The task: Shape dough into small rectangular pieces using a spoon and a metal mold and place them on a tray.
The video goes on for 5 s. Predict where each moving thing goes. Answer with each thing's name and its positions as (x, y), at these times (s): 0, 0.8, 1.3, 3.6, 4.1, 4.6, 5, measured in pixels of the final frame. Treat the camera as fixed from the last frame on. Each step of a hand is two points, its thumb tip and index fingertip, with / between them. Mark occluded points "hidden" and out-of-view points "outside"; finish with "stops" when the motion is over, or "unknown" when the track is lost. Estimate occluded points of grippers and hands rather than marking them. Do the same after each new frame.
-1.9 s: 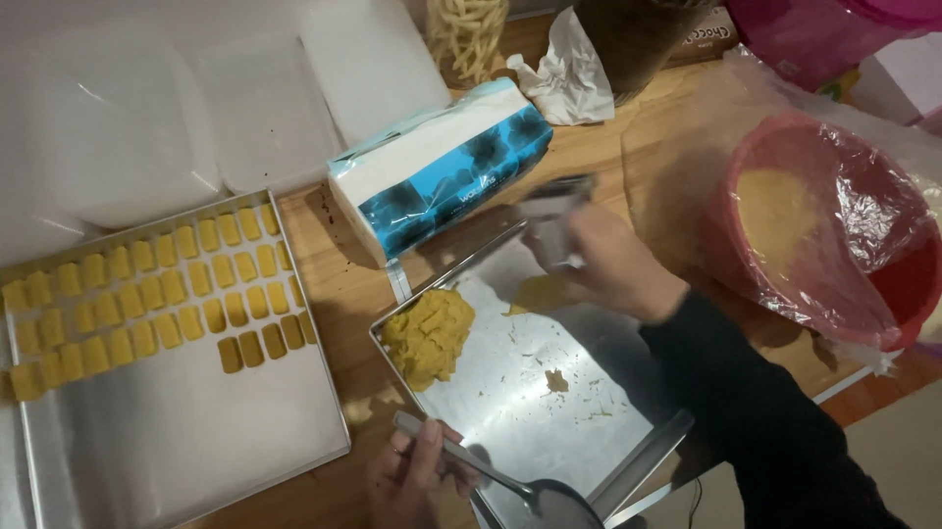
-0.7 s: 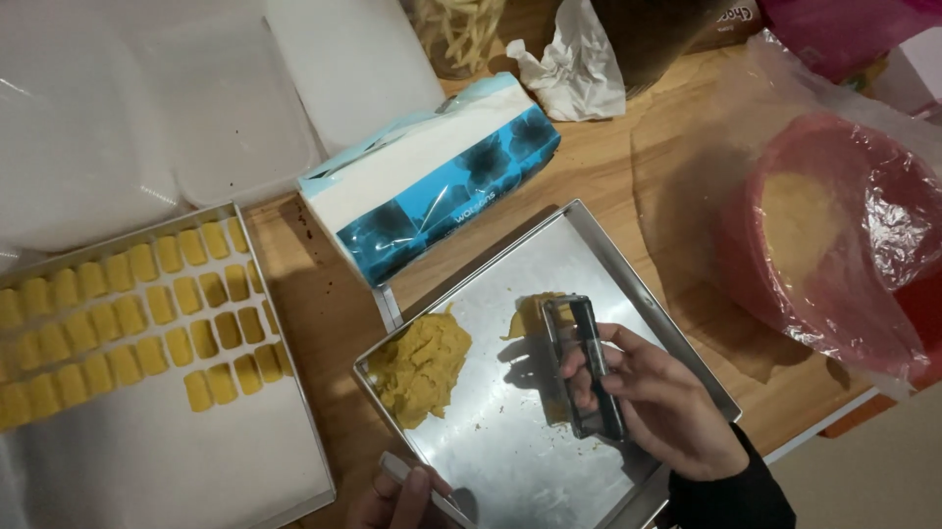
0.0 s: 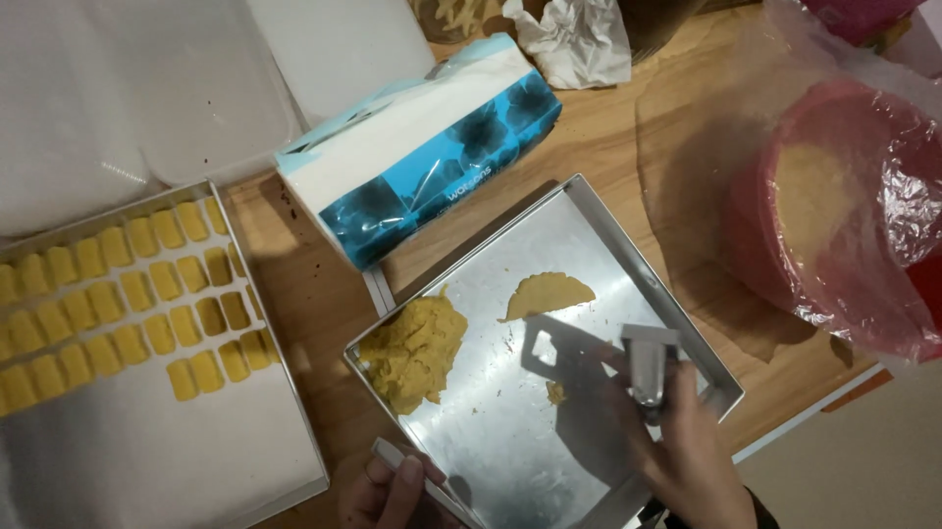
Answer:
metal dough mold with dark handle: (649, 367) (538, 477) (544, 470) (544, 470) (544, 470) (544, 470) (536, 471)
metal spoon: (453, 508) outside outside hidden hidden (414, 474) (445, 511)
left hand: (415, 458)/(439, 481) (364, 482)/(382, 502) (368, 477)/(370, 495) unknown
right hand: (620, 411)/(644, 378) outside/(505, 471) (596, 437)/(559, 402) unknown

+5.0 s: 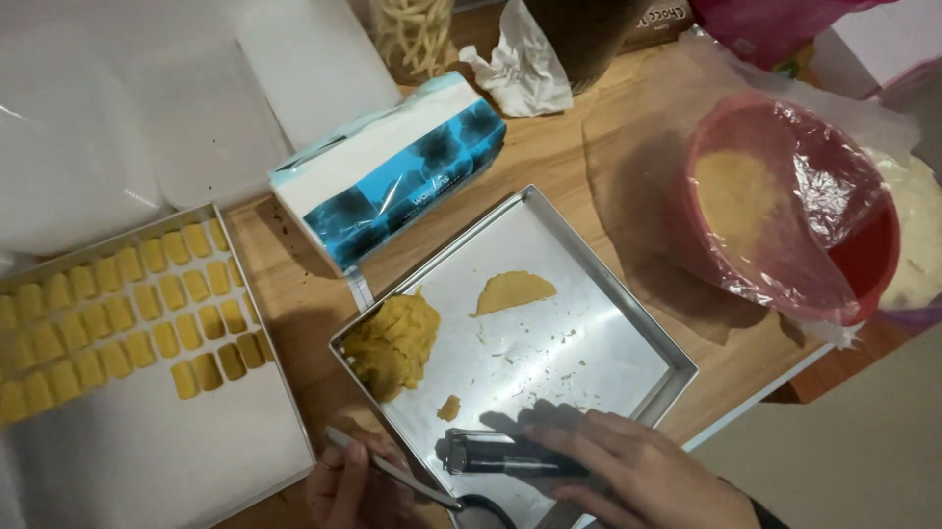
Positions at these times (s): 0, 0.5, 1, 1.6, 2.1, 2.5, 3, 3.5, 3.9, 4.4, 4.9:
metal dough mold with dark handle: (512, 454) (555, 403) (538, 342) (531, 340) (528, 338) (527, 338) (525, 338) (524, 337) stops
metal spoon: (427, 491) (428, 480) (428, 476) (428, 476) (431, 474) stops
left hand: (360, 445)/(385, 454) (369, 433)/(393, 450) (376, 429)/(398, 446) (378, 430)/(400, 449) (379, 429)/(402, 444) stops
right hand: (555, 493)/(524, 426) (599, 424)/(584, 379) (551, 365)/(551, 318) (547, 357)/(542, 313) (542, 352)/(536, 309) (544, 355)/(538, 311) (544, 353)/(539, 310) (543, 353)/(540, 309) (540, 354)/(537, 311) (537, 344)/(532, 311) (530, 343)/(524, 325)

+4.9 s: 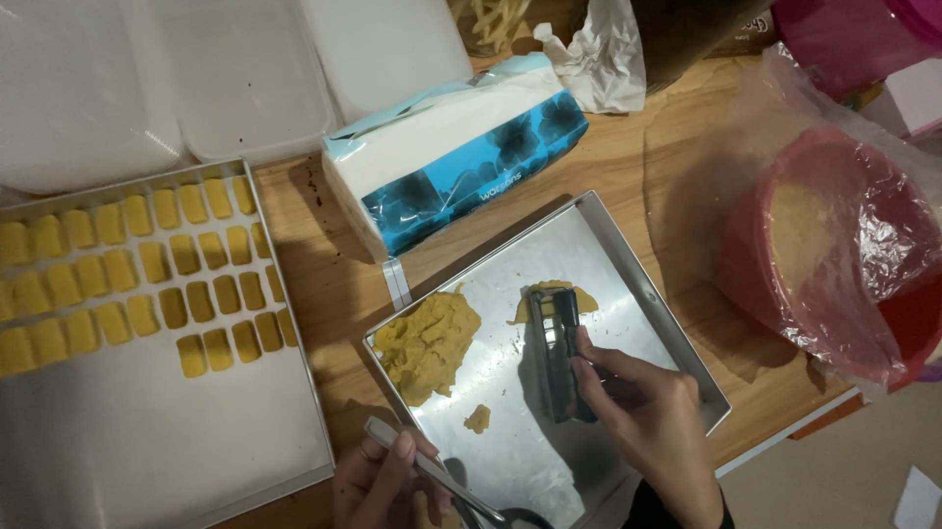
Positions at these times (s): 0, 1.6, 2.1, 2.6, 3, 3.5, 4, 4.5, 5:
metal spoon: (465, 495) (393, 445) (438, 473) (458, 481) (472, 489) stops
left hand: (408, 440)/(435, 462) (373, 429)/(386, 436) (384, 419)/(409, 433) (406, 436)/(407, 437) (408, 431)/(431, 450) (412, 439)/(441, 460) (411, 438)/(439, 459) (411, 435)/(439, 455) (414, 432)/(438, 451)
right hand: (580, 370)/(573, 348) (587, 443)/(620, 360) unknown

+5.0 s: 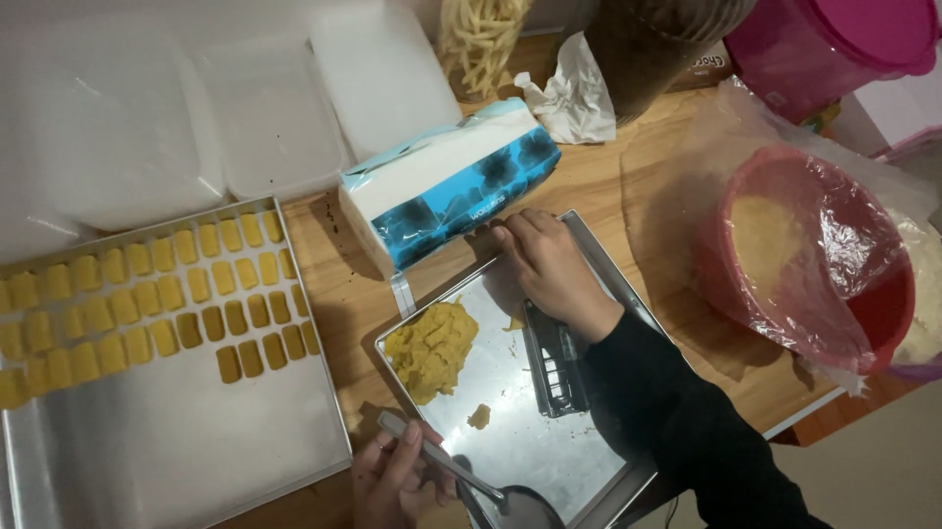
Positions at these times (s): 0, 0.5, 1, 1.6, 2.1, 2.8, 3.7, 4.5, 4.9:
right hand: (498, 231)/(504, 244) (499, 230)/(510, 250) (500, 228)/(512, 251) (502, 233)/(505, 249) (566, 211)/(551, 202) (550, 359)/(558, 316) stops

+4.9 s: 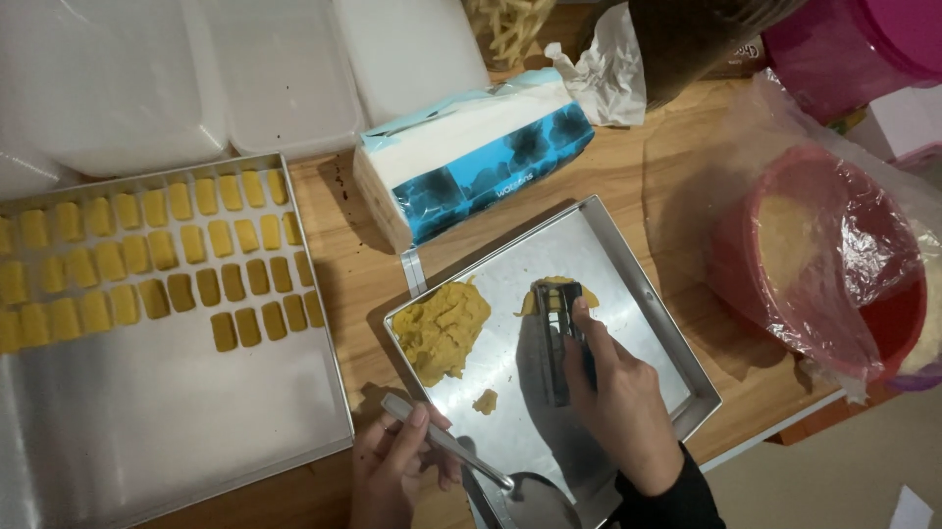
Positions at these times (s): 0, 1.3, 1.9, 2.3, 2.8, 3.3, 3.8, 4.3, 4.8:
metal dough mold with dark handle: (562, 342) (570, 342) (571, 347) (572, 351) (572, 352) (572, 353) (569, 354) (570, 356) (655, 333)
right hand: (568, 351)/(575, 306) (576, 347)/(580, 312) (576, 352)/(581, 312) (577, 356)/(581, 318) (579, 352)/(586, 319) (576, 356)/(584, 322) (575, 352)/(580, 328) (578, 352)/(585, 326) (668, 335)/(691, 311)

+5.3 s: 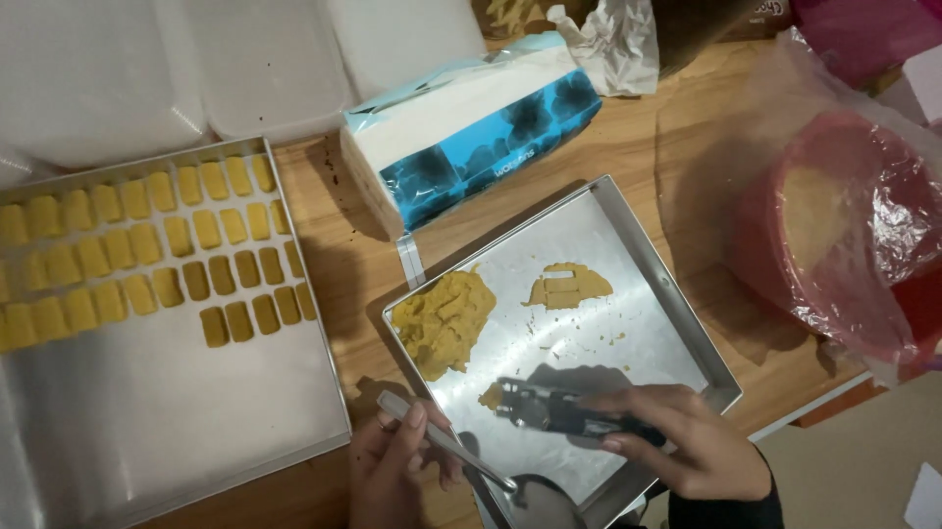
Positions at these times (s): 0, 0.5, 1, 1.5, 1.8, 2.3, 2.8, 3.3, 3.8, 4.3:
metal spoon: (484, 469) (505, 433) (525, 435) (682, 281) (669, 291) (658, 289) (649, 295) stops
left hand: (421, 410)/(447, 431) (423, 420)/(452, 413) (471, 464)/(487, 428) (454, 432)/(482, 420) (447, 441)/(476, 440) stops
right hand: (607, 443)/(580, 405) outside/(568, 419) (586, 426)/(571, 424) (699, 262)/(672, 268) (681, 277)/(658, 278) (679, 273)/(648, 281) (668, 283)/(642, 287) stops

